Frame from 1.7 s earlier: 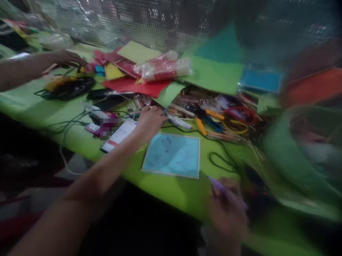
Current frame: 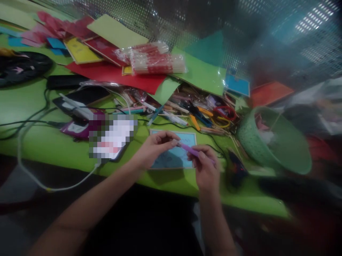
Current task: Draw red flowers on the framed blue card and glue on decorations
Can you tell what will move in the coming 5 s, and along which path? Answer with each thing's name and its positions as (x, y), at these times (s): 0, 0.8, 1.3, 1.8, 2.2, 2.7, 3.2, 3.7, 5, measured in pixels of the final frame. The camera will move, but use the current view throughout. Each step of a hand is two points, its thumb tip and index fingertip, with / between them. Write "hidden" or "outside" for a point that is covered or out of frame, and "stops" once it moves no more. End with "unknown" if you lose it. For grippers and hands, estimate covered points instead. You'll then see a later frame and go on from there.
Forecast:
purple pen: (196, 154) (195, 158) (195, 125) (177, 113) (173, 111) stops
small clear pen cap: (179, 144) (180, 149) (186, 122) hidden hidden hidden hidden hidden hidden
white marker with red tip: hidden hidden (179, 120) (179, 120) (179, 120) (179, 119) (180, 116) (173, 148) hidden
white marker cap: hidden hidden hidden hidden hidden hidden (169, 115) (161, 151) (149, 165)
left hand: (181, 143)/(178, 140) (180, 147)/(178, 148) (152, 142)/(156, 139) (149, 145)/(153, 143) (150, 146)/(155, 144) (150, 146)/(155, 144) (150, 145)/(153, 142) (161, 153)/(165, 149) (151, 162)/(148, 172)
right hand: (198, 151)/(194, 148) (197, 154)/(193, 156) (192, 125)/(194, 123) (185, 113)/(184, 113) (186, 123)/(185, 123) (187, 124)/(185, 123) (191, 118)/(193, 117) (186, 145)/(189, 145) unknown

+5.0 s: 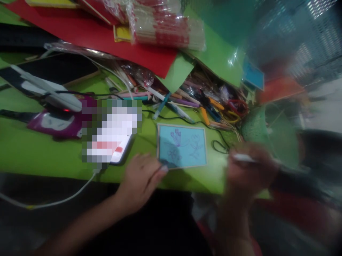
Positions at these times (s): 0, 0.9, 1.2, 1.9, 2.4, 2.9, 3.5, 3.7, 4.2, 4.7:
white marker cap: (164, 169) (171, 179) stops
left hand: (168, 166)/(163, 176) (174, 178)/(170, 177) stops

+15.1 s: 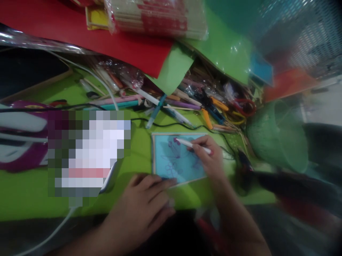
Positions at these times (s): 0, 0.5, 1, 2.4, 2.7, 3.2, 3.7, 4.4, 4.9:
right hand: (192, 144)/(191, 145) (191, 144)/(191, 145) (194, 143)/(193, 146) (189, 148)/(189, 148) (188, 148)/(189, 149) stops

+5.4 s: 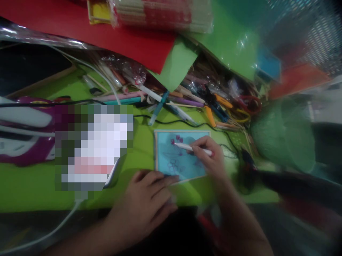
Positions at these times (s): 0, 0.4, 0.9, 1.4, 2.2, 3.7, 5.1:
white marker with red tip: (193, 149) (194, 148) (193, 147) (193, 147) (193, 147) (193, 148) (203, 148)
right hand: (191, 146)/(192, 149) (192, 145)/(192, 149) (191, 146)/(191, 146) (190, 146)/(190, 147) (191, 146)/(191, 146) (190, 146)/(191, 148) (202, 143)/(203, 148)

